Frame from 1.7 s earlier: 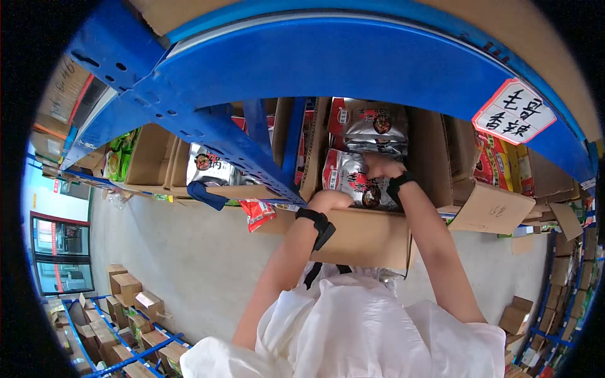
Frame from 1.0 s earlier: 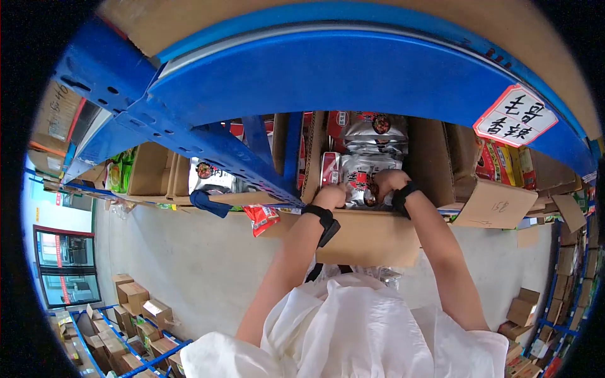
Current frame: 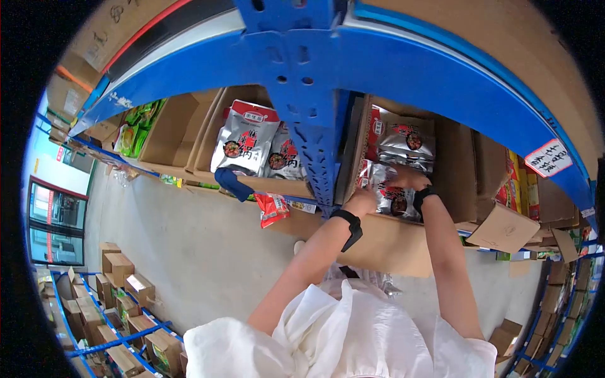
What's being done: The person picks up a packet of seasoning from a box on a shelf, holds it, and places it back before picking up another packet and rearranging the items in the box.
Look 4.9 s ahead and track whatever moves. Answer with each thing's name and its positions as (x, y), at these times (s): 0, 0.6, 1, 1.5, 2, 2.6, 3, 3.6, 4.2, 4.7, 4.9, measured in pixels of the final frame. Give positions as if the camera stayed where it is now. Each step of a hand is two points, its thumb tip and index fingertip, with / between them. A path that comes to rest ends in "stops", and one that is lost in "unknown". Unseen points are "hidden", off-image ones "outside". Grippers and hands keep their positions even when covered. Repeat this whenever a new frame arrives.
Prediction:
silver and red seasoning packet: (245, 140) (245, 140) (240, 138) (257, 138) (256, 134) (230, 186) (361, 220) (402, 175) (385, 184) (395, 187) (427, 213)
silver and red seasoning packet: hidden hidden (212, 126) (212, 126) (218, 120) (163, 173) (244, 212) (277, 249) (297, 269) (346, 257) (389, 236)
left hand: (369, 202)/(365, 184) (327, 230)/(339, 227) (212, 158)/(212, 151) (236, 151)/(220, 138) (232, 145)/(225, 143) (188, 214)/(188, 213) (237, 240)/(234, 231) (256, 264)/(249, 256) (271, 289)/(264, 281) (300, 280)/(295, 269) (338, 254)/(333, 242)
right hand: (387, 187)/(390, 163) (373, 224)/(384, 207) (341, 252)/(353, 230) (344, 273)/(359, 261) (262, 211)/(272, 198) (232, 213)/(239, 200) (374, 241)/(373, 233) (424, 182)/(424, 181) (392, 180)/(389, 162) (383, 205)/(378, 180) (416, 180)/(391, 191)

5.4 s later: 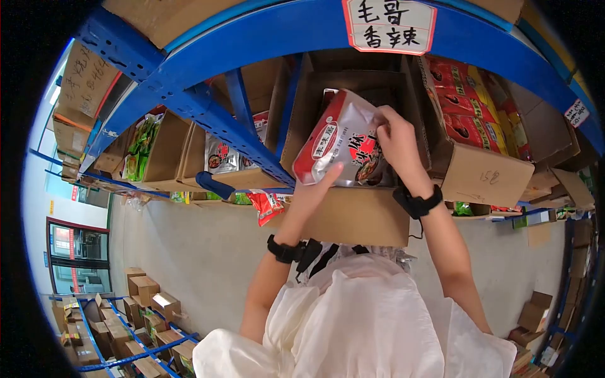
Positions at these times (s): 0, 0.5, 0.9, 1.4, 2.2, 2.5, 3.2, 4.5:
silver and red seasoning packet: (345, 144) (356, 155) (356, 157) (357, 160) (361, 158) (360, 158) (351, 158) hidden
left hand: (338, 167)/(330, 157) (334, 165)/(335, 161) (352, 178)/(348, 150) (340, 146)/(330, 129) (358, 150)/(356, 127) (360, 183)/(361, 140) (360, 186)/(363, 155) (214, 159)/(215, 162)
right hand: (381, 127)/(377, 113) (360, 183)/(358, 165) (353, 186)/(353, 178) (369, 184)/(370, 179) (369, 185)/(368, 173) (369, 185)/(367, 179) (377, 189)/(380, 180) (223, 147)/(235, 145)

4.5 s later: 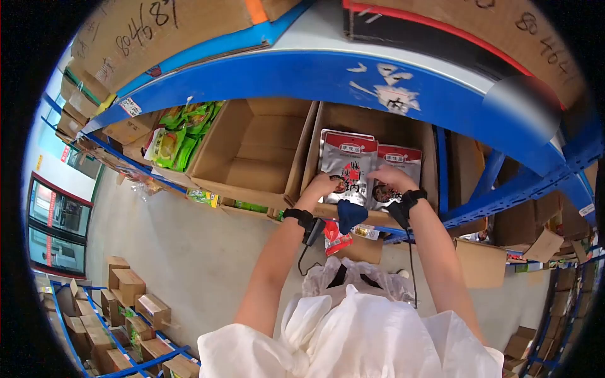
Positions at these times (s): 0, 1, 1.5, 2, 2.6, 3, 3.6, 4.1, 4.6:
pair of silver and red seasoning packets: (347, 168) (347, 158) (383, 174) (445, 260) (515, 251) (502, 208) (483, 182) (488, 204) (481, 190)
left hand: (340, 181)/(331, 183) (341, 169)/(333, 169) (357, 178)/(354, 155) (435, 271)/(434, 243) (521, 253)/(516, 238) (505, 212)/(498, 207) (489, 184)/(477, 190) (485, 207)/(482, 208) (490, 195)/(488, 195)
right hand: (367, 173)/(372, 173) (363, 154)/(368, 156) (430, 179)/(430, 176) (475, 269)/(478, 272) (539, 281)/(533, 272) (530, 264)/(529, 250) (522, 232)/(532, 216) (519, 230)/(529, 215) (517, 230)/(527, 216)

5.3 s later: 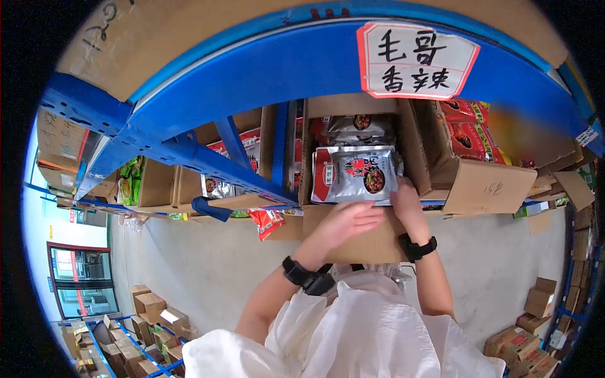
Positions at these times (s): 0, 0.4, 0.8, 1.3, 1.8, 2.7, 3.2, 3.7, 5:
left hand: (368, 207)/(374, 202) (340, 197)/(348, 179) (370, 188)/(365, 180) (376, 122)/(372, 128) (347, 97)/(350, 97) (393, 170)/(392, 166) (286, 239)/(291, 230) (194, 219)/(198, 215) (186, 187)/(186, 187)
right hand: (392, 194)/(396, 182) (387, 198)/(392, 189) (388, 187)/(407, 158) (391, 191)/(412, 162) (393, 194)/(413, 165) (380, 219)/(384, 204) (322, 276)/(320, 256) (231, 270)/(231, 252) (242, 140)/(244, 136)

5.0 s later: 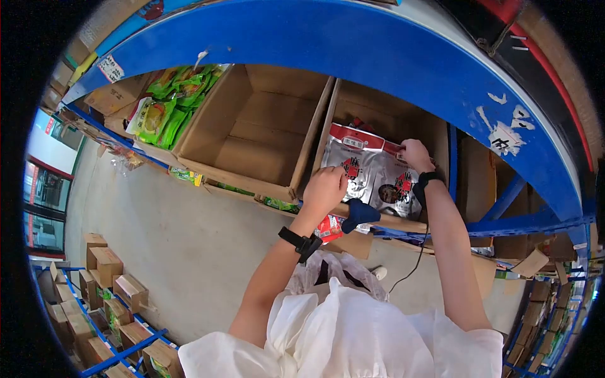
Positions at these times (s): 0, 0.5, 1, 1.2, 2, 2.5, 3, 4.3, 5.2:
silver and red seasoning packet: (397, 180) (403, 181) (429, 185) (434, 198) (477, 290) (511, 268) (514, 225) (491, 233) (490, 237)
left hand: (344, 177)/(340, 177) (344, 178)/(341, 177) (396, 181)/(394, 155) (427, 189)/(430, 164) (500, 277)/(499, 267) (511, 256)/(508, 246) (509, 231)/(503, 224) (495, 203)/(492, 199) (484, 254)/(485, 252)
right hand: (403, 151)/(403, 146) (416, 157)/(413, 154) (458, 182)/(458, 173) (467, 198)/(467, 186) (469, 324)/(471, 305) (506, 300)/(512, 296) (527, 247)/(529, 237) (509, 248)/(509, 237) (502, 255)/(500, 250)

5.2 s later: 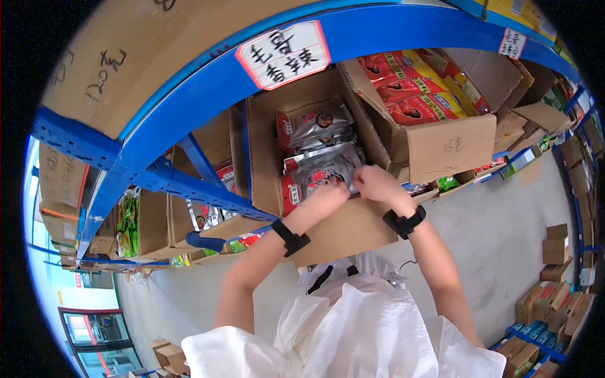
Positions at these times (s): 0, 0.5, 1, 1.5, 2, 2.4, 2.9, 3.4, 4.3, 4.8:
silver and red seasoning packet: (321, 177) (321, 175) (322, 174) (317, 174) (305, 189) stops
silver and red seasoning packet: (203, 213) (203, 213) (203, 213) (203, 213) (203, 213) (203, 213) (203, 213) (203, 213) (199, 206) (187, 200)
left hand: (335, 198)/(338, 194) (332, 204)/(333, 196) (324, 201)/(312, 169) (320, 197)/(309, 170) (232, 245)/(233, 241) (174, 231)/(175, 229) (184, 225)/(186, 226) (180, 224)/(181, 227) (180, 224)/(181, 224) (175, 224)/(171, 219)
right hand: (356, 183)/(356, 178) (352, 196)/(358, 193) (350, 193)/(341, 176) (352, 195)/(351, 176) (279, 259)/(278, 245) (223, 266)/(222, 254) (189, 231)/(191, 223) (199, 198)/(207, 195) (203, 197)/(206, 194) (184, 196)/(191, 193)

